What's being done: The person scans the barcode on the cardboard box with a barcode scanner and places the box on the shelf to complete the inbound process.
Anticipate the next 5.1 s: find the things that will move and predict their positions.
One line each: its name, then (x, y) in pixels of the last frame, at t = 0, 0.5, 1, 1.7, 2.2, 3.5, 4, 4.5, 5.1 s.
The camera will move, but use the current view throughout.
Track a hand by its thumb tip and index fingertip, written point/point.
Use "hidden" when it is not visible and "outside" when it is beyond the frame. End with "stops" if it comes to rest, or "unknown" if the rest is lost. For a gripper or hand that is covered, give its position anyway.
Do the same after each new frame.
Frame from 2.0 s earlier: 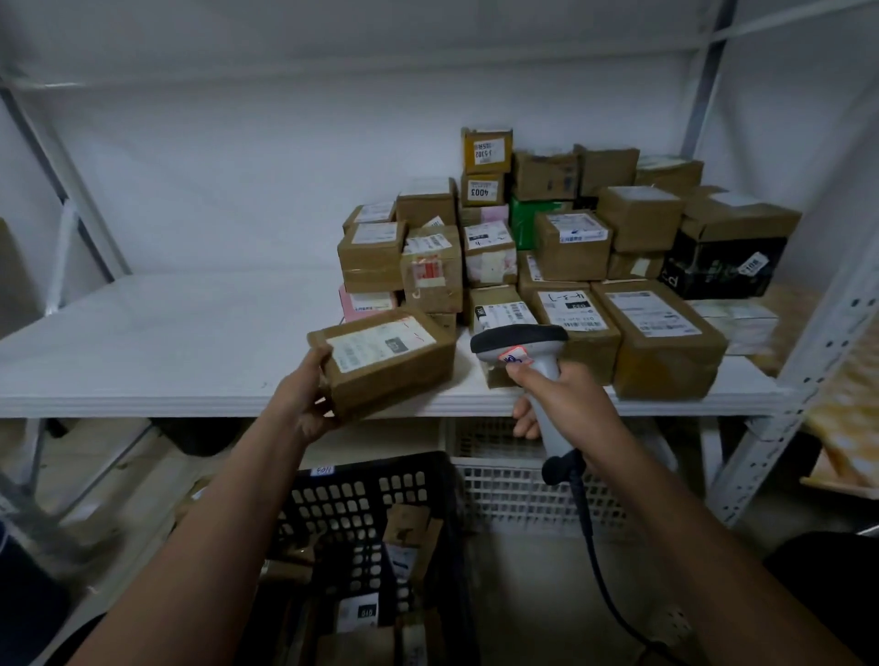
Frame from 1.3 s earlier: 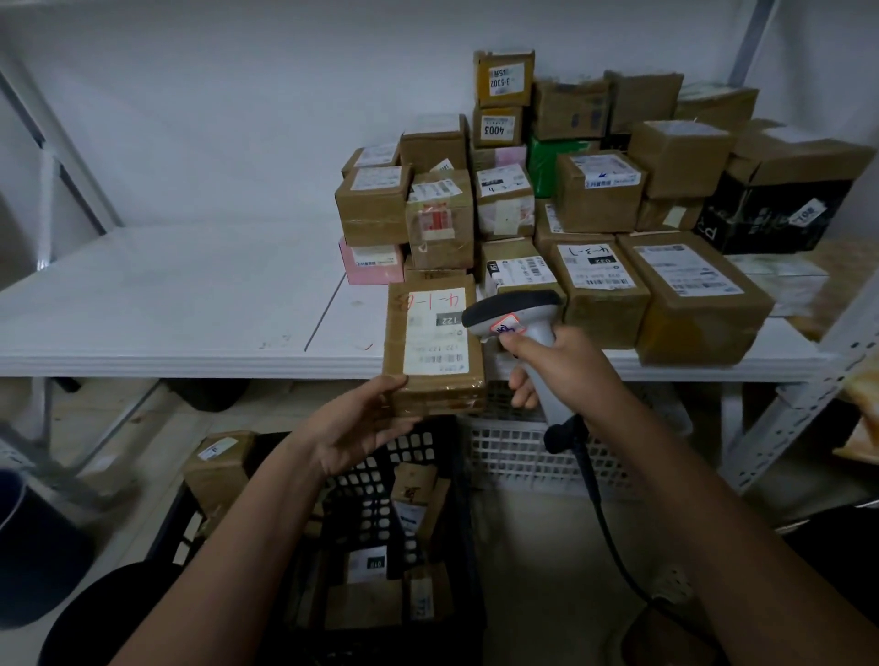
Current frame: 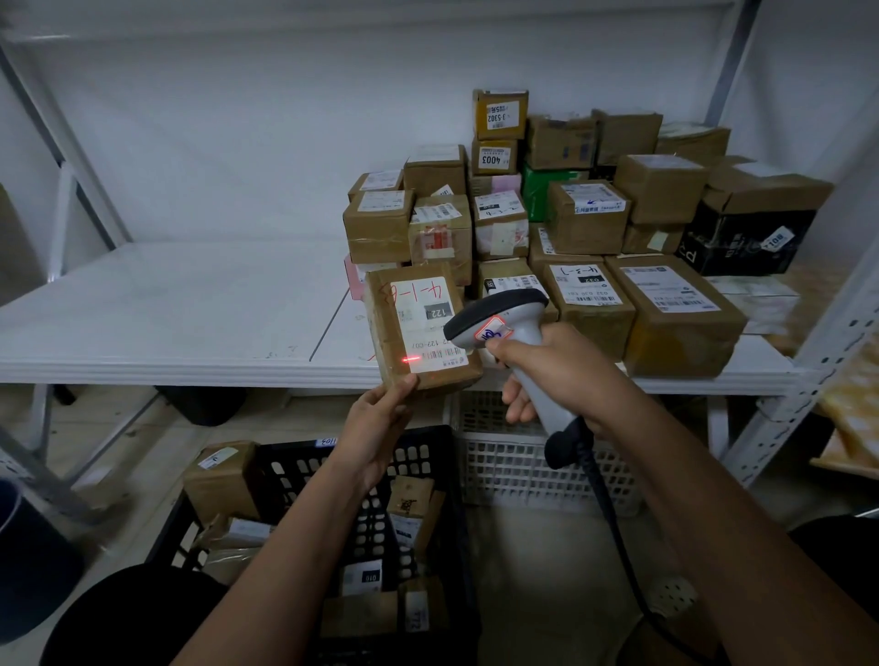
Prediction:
gray corded barcode scanner: (519, 342) (552, 353) (547, 368) (460, 459) (486, 487) (590, 353) (706, 290) (690, 292) (715, 302)
taped cardboard box with red writing on its label: (423, 328) (426, 333) (444, 324) stops
flat cardboard box with small barcode label: (430, 525) (430, 525) (430, 525) (430, 525) (432, 509) (510, 431) (552, 299) (549, 295) (474, 217)
left hand: (413, 380)/(416, 382) (387, 337)/(405, 356) (424, 354)/(415, 344) (366, 505)/(369, 506) (430, 531)/(421, 528) (439, 432)/(448, 424) (492, 323)/(499, 321) (494, 319)/(499, 318) (446, 260)/(430, 243)
right hand: (486, 340)/(495, 368) (523, 345)/(528, 373) (518, 358)/(523, 389) (439, 456)/(448, 474) (468, 486)/(478, 508) (555, 346)/(560, 379) (660, 271)/(653, 307) (645, 280)/(646, 311) (678, 284)/(671, 320)

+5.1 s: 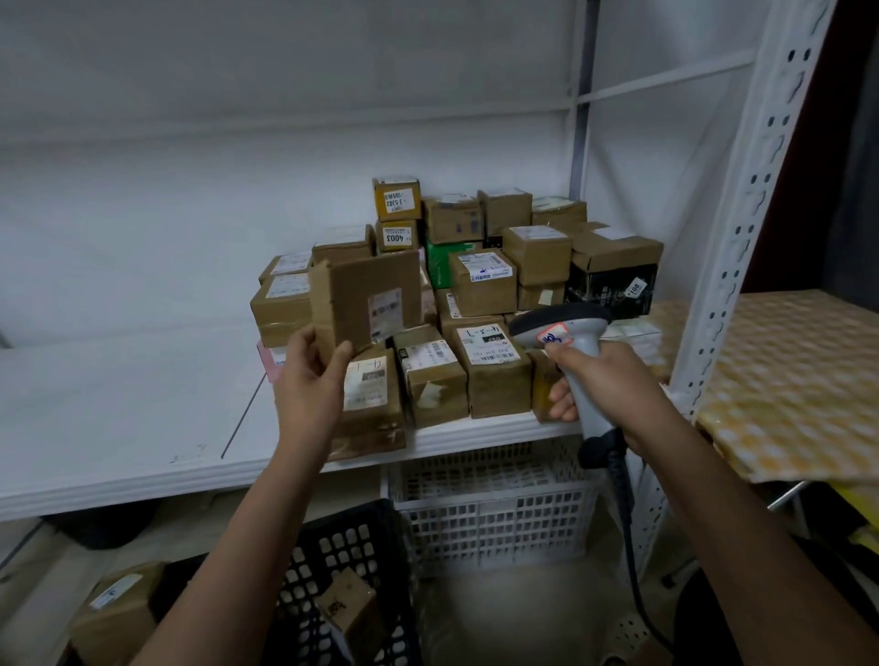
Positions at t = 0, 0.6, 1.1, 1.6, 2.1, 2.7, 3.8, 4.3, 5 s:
gray corded barcode scanner: (577, 357) (564, 377) (548, 389) (507, 418) (388, 563) (401, 590) (414, 574) (426, 569) (419, 546)
flat cardboard box with small barcode label: (368, 302) (438, 354) (430, 355) (423, 368) stops
cardboard box labeled 070 and 4-3-5: (352, 611) (352, 611) (352, 611) (352, 611) (352, 611) (352, 611) (357, 612) (353, 634) (361, 623)
left hand: (346, 343)/(331, 329) (413, 407)/(433, 362) (400, 413)/(416, 370) (388, 433)/(393, 397) (282, 634)/(293, 605) outside (341, 632)/(356, 564) (358, 652)/(350, 585) (328, 609)/(319, 603)
right hand: (546, 345)/(547, 376) (535, 366)/(538, 394) (520, 378)/(522, 403) (477, 412)/(484, 439) (364, 573)/(382, 598) (380, 600)/(401, 626) (396, 582)/(410, 608) (406, 574)/(420, 603) (396, 553)/(405, 567)

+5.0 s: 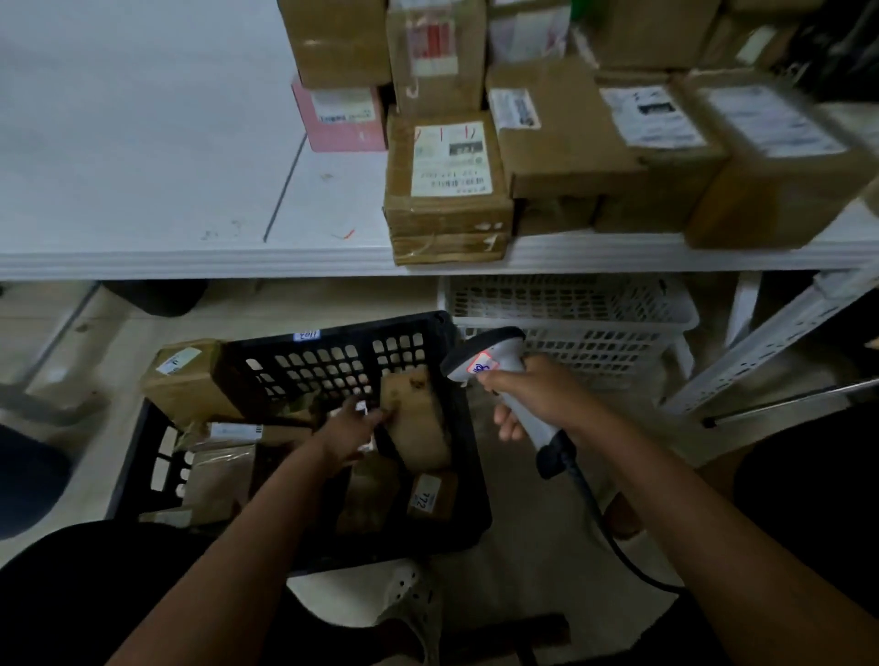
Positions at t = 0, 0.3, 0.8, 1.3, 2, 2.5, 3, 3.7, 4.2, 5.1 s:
gray corded barcode scanner: (504, 373) (530, 382) (503, 391) (508, 385) (495, 381) (513, 368) (676, 308) outside outside (675, 63)
cardboard box labeled 070 and 4-3-5: (415, 417) (412, 411) (421, 420) (419, 418) (402, 406) (428, 386) (501, 378) (485, 45) (494, 50) (326, 181)
left hand: (389, 409)/(378, 400) (437, 434)/(412, 416) (427, 453)/(398, 443) (437, 439)/(389, 440) (412, 437)/(407, 443) (410, 436)/(414, 429) (450, 483)/(453, 410) (467, 158)/(464, 156) (487, 137)/(471, 147) (259, 161)/(307, 202)
right hand: (478, 377)/(483, 390) (504, 384)/(508, 401) (481, 394)/(492, 416) (489, 386)/(497, 410) (474, 382)/(481, 404) (483, 366)/(489, 387) (621, 285)/(611, 337) outside outside (611, 34)/(601, 105)

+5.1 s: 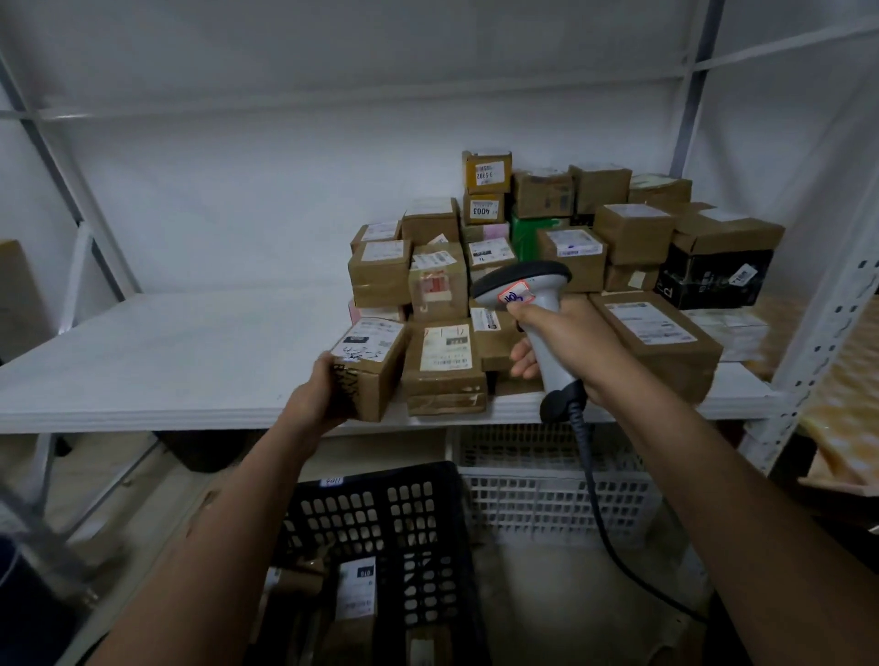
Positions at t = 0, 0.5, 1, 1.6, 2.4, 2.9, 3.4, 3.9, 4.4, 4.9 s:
gray corded barcode scanner: (538, 313) (523, 366) (481, 422) (391, 538) (394, 542) (421, 498) (482, 494) (602, 413) (639, 330) (596, 315)
flat cardboard mailer with printed tear strip: (265, 577) (265, 577) (265, 577) (265, 577) (271, 583) (341, 532) (404, 554) (473, 476) (493, 320) (499, 338)
left hand: (331, 353)/(355, 375) (355, 348)/(364, 372) (311, 415)/(330, 429) (239, 592)/(229, 588) (249, 577)/(255, 565) (310, 547)/(318, 532) (370, 560)/(371, 549) (416, 485)/(425, 462) (450, 342)/(446, 315) (447, 360)/(459, 351)
right hand: (506, 303)/(510, 329) (493, 361)/(499, 381) (457, 424)/(463, 440) (371, 545)/(389, 568) (376, 546)/(388, 563) (400, 501)/(409, 518) (456, 488)/(462, 518) (569, 397)/(560, 419) (608, 316)/(596, 337) (565, 300)/(563, 328)

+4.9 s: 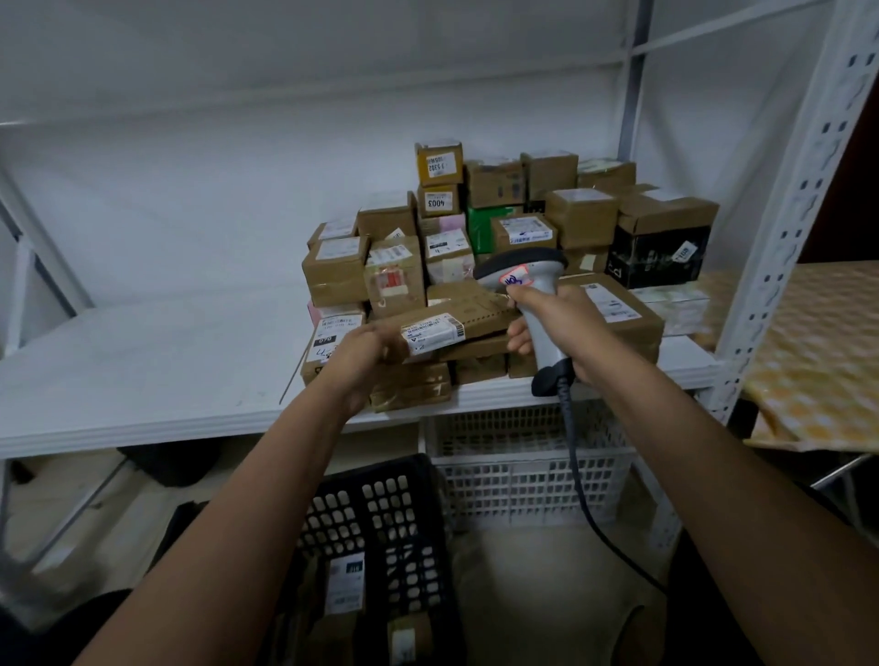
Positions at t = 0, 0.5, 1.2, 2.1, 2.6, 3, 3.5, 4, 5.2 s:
gray corded barcode scanner: (536, 298) (520, 289) (508, 277) (529, 294) (518, 317) (503, 335) (418, 403) (336, 517) (420, 459)
flat cardboard mailer with printed tear strip: (446, 327) (441, 315) (435, 302) (392, 308) (382, 338) (397, 334) (396, 348) stops
flat Happy New Year cardboard box: outside outside outside outside outside outside outside outside (367, 526)
left hand: (399, 352)/(411, 342) (399, 337)/(379, 315) (401, 328)/(387, 305) (362, 333)/(373, 303) (351, 383)/(372, 358) (378, 389)/(390, 359) (327, 440)/(340, 403) (213, 609)/(183, 603) (326, 516)/(341, 522)
right hand: (506, 285)/(506, 313) (489, 286)/(498, 310) (478, 281)/(489, 309) (499, 286)/(503, 315) (489, 308)/(493, 335) (475, 331)/(481, 356) (393, 409)/(403, 429) (315, 527)/(340, 551) (395, 462)/(408, 484)

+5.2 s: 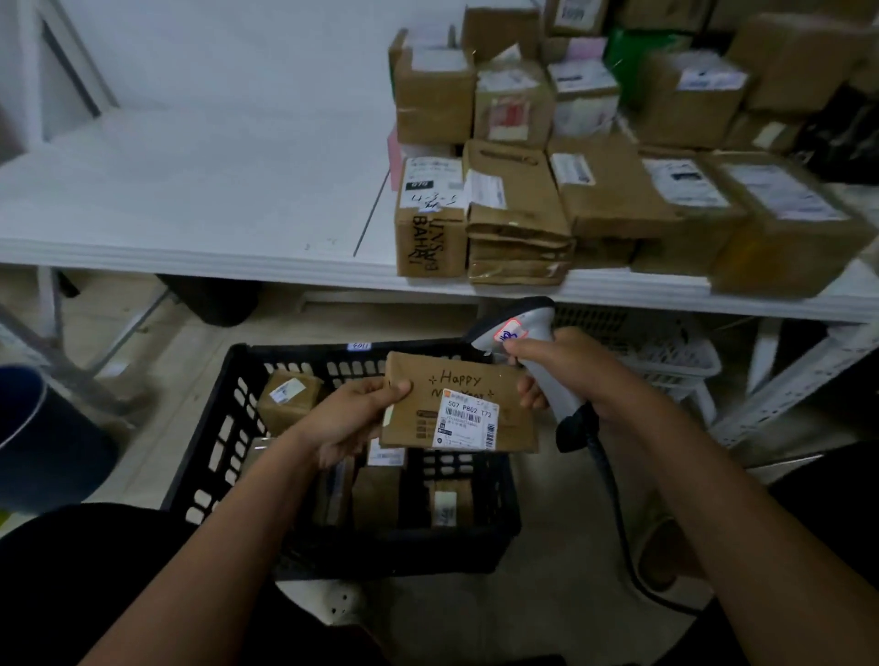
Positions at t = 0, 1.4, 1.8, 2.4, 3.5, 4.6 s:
gray corded barcode scanner: (530, 346) outside outside (841, 190) (516, 391) (525, 423)
flat Happy New Year cardboard box: (460, 405) (688, 156) (684, 158) (523, 160) (521, 178) hidden
left hand: (408, 386)/(419, 394) (619, 139)/(622, 148) (617, 144)/(622, 154) (506, 216)/(543, 163) (383, 423)/(396, 416) (441, 513)/(453, 470)
right hand: (503, 345)/(509, 370) outside outside (798, 174)/(776, 217) (498, 393)/(514, 411) (505, 423)/(517, 446)

